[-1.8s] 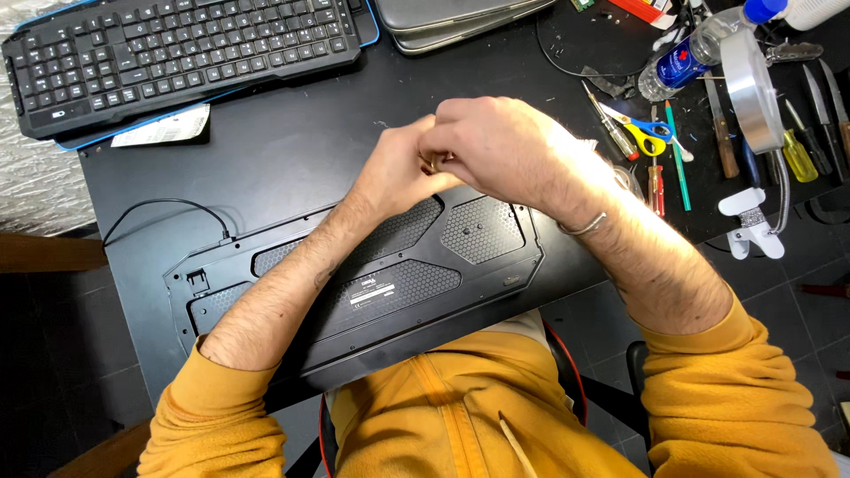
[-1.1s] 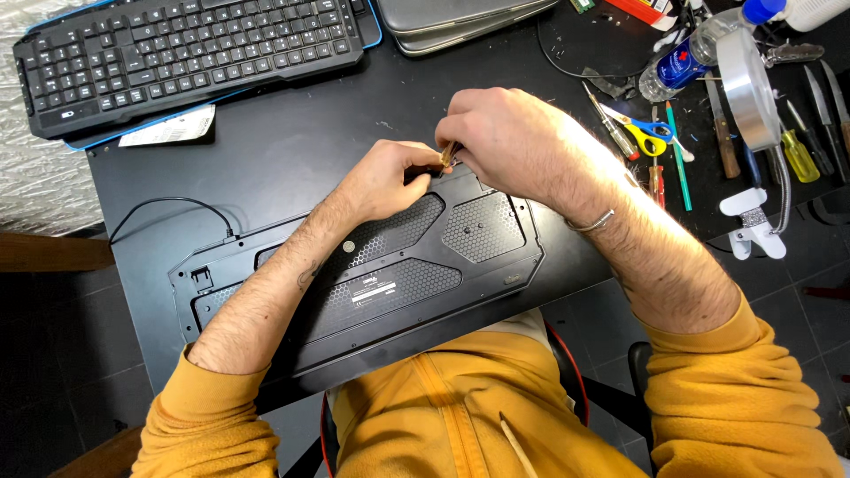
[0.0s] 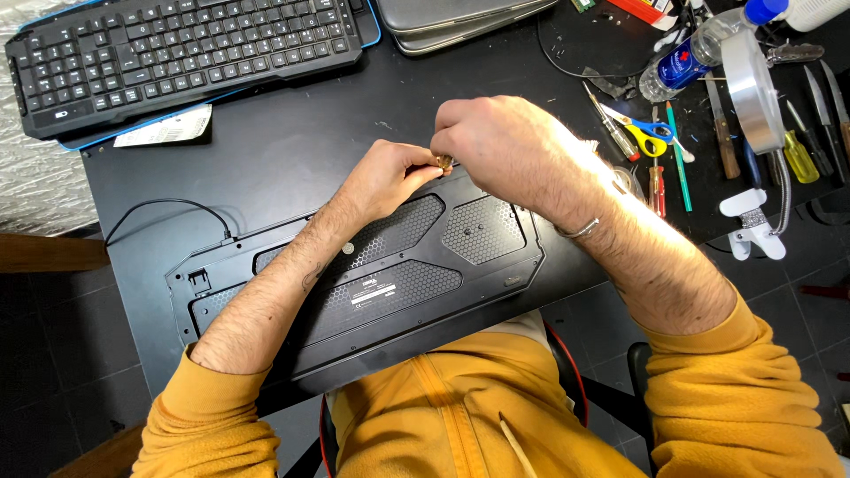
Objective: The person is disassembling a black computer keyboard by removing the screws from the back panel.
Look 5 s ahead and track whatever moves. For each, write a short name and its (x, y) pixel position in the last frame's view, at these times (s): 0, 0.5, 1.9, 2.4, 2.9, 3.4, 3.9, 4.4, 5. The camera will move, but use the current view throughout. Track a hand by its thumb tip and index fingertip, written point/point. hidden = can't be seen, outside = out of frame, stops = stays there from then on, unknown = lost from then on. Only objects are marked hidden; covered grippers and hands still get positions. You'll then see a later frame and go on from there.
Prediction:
small blue-handled screwdriver: (445, 162) (437, 150) (442, 150) (443, 149) (435, 152) (455, 140) (486, 130) (571, 231) (559, 224)
left hand: (439, 173)/(448, 167) (456, 167)/(445, 150) (463, 165)/(445, 162) (468, 166)/(442, 155) (472, 170)/(463, 154) (459, 167)/(462, 147) (436, 135)/(442, 127) (535, 59)/(540, 62) (496, 80)/(517, 69)
right hand: (456, 146)/(452, 161) (459, 165)/(448, 151) (469, 153)/(441, 148) (452, 157)/(443, 144) (468, 156)/(438, 149) (475, 136)/(453, 132) (506, 145)/(502, 132) (571, 248)/(588, 253) (567, 234)/(561, 221)

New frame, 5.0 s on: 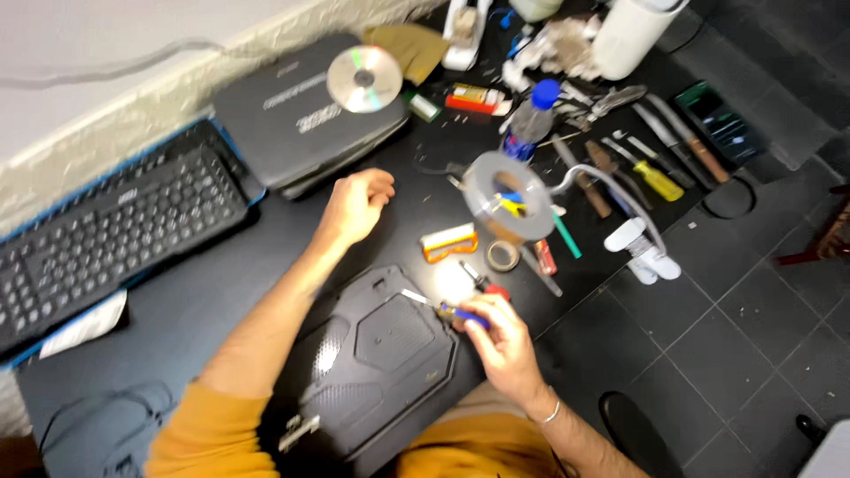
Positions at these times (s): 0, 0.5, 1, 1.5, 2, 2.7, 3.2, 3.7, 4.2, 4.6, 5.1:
small blue-handled screwdriver: (458, 313) (443, 290) (401, 268) (383, 272) (385, 264) hidden hidden hidden hidden (344, 254) (362, 246)
left hand: (376, 196)/(392, 182) (372, 316)/(379, 259) (372, 318)/(392, 268) (373, 316)/(384, 260) (369, 315)/(382, 264) (370, 316)/(376, 256) (369, 315)/(374, 256) (366, 309)/(364, 243) (370, 269)/(378, 242) (384, 264)/(374, 247) (382, 264)/(375, 257)
right hand: (468, 322)/(460, 309) (439, 295)/(438, 278) (395, 274)/(407, 264) (386, 275)/(391, 268) (384, 265)/(411, 265) (376, 268)/(399, 261) (377, 269)/(383, 265) (369, 257)/(375, 249) (368, 256)/(378, 257) (358, 267)/(369, 245) (354, 267)/(367, 251)

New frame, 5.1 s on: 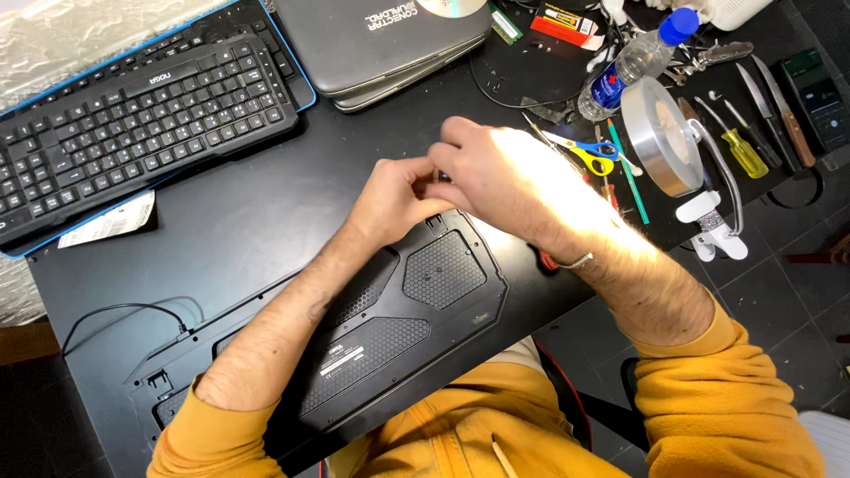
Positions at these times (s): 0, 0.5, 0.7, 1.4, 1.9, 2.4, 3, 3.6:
small blue-handled screwdriver: (440, 177) (436, 180) (443, 182) (434, 178) (446, 184) (457, 187) (456, 187) (455, 172)
left hand: (452, 201)/(446, 191) (462, 193)/(452, 173) (466, 192)/(456, 175) (461, 193)/(450, 176) (471, 202)/(457, 176) (469, 200)/(455, 187) (468, 202)/(458, 183) (454, 205)/(459, 183)
right hand: (435, 198)/(450, 182) (443, 178)/(464, 176) (442, 172)/(468, 176) (444, 200)/(459, 195) (449, 190)/(463, 187) (451, 199)/(461, 199) (456, 187)/(460, 185) (457, 185)/(460, 174)

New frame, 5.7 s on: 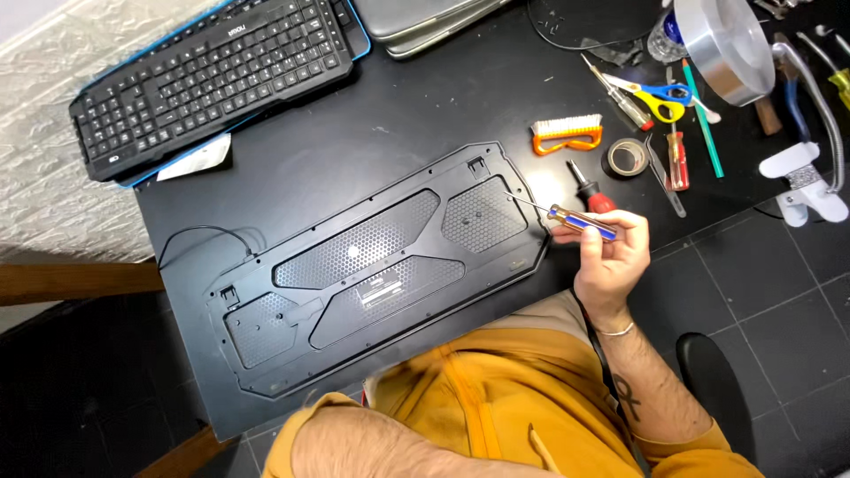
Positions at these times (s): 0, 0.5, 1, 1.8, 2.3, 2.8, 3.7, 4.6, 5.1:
small blue-handled screwdriver: (574, 220) (555, 233) (545, 260) (571, 219) (549, 203) (531, 198) (510, 205) hidden hidden
left hand: outside (500, 336)/(495, 302) (453, 333)/(436, 288) (531, 273)/(500, 199) (534, 300)/(507, 217) (525, 295)/(522, 236) (521, 293)/(519, 238) stops
right hand: (592, 229)/(603, 221) (584, 234)/(575, 225) (568, 257)/(559, 251) (576, 220)/(583, 207) (551, 206)/(558, 192) (531, 196)/(557, 191) (519, 202)/(556, 205) (525, 212)/(545, 197) (524, 208)/(557, 202)

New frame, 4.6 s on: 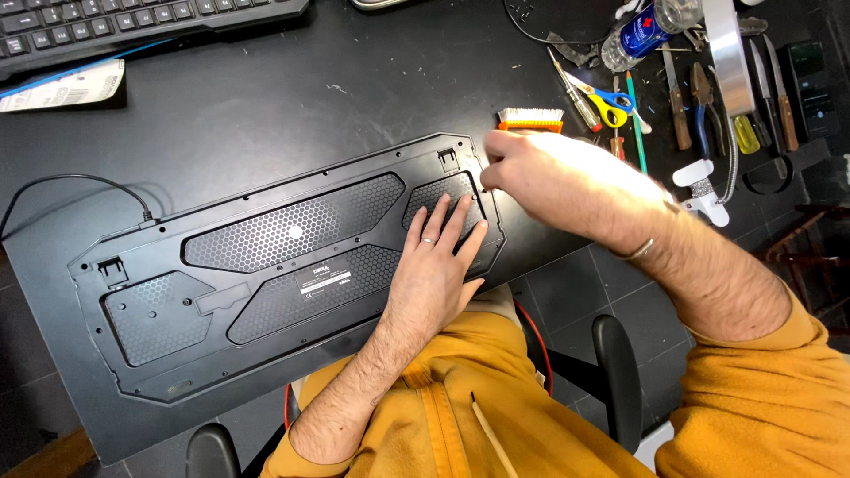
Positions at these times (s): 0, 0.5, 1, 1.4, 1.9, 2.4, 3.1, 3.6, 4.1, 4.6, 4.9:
small blue-handled screwdriver: hidden hidden hidden hidden hidden hidden hidden hidden hidden (485, 182) (511, 161)
left hand: (479, 279)/(485, 224) (477, 280)/(483, 224) (476, 279)/(482, 224) (477, 279)/(483, 225) (477, 280)/(483, 224) (478, 278)/(484, 224) (479, 279)/(483, 223) (480, 278)/(484, 223) (481, 282)/(486, 224) (488, 198)/(495, 182) (516, 190)/(498, 169)
right hand: (505, 197)/(526, 184) (501, 193)/(535, 190) (521, 190)/(538, 188) (517, 186)/(522, 190) (517, 192)/(516, 192) (510, 193)/(520, 190) (509, 192)/(515, 182) (505, 188)/(521, 175) (524, 190)/(517, 174) (517, 178)/(502, 177) (508, 176)/(528, 155)

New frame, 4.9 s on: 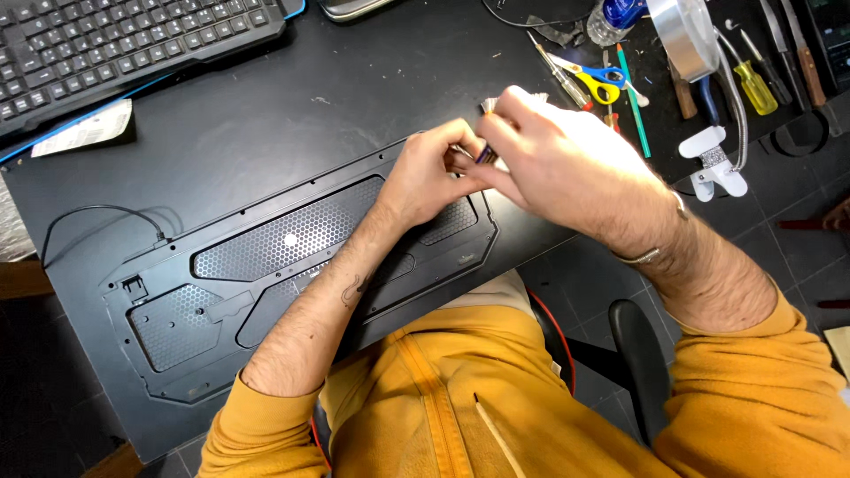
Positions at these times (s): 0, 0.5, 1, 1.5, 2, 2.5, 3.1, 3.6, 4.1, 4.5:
small blue-handled screwdriver: (485, 155) (478, 168) (486, 164) (492, 166) (490, 169) (491, 170) (516, 160) (523, 193) (516, 197) (524, 196)
left hand: (497, 183)/(476, 164) (500, 182)/(473, 166) (489, 184)/(495, 160) (489, 174)/(495, 171) (487, 178)/(485, 181) (456, 167)/(486, 162) (468, 164)/(473, 156) (468, 57)/(466, 52) (491, 11)/(497, 1) (444, 11)/outside
right hand: (479, 171)/(496, 148) (488, 170)/(482, 154) (509, 156)/(489, 149) (502, 159)/(502, 155) (497, 165)/(504, 163) (520, 166)/(499, 165) (541, 170)/(534, 158) (538, 205)/(545, 200) (530, 210)/(538, 201) (545, 203)/(549, 201)

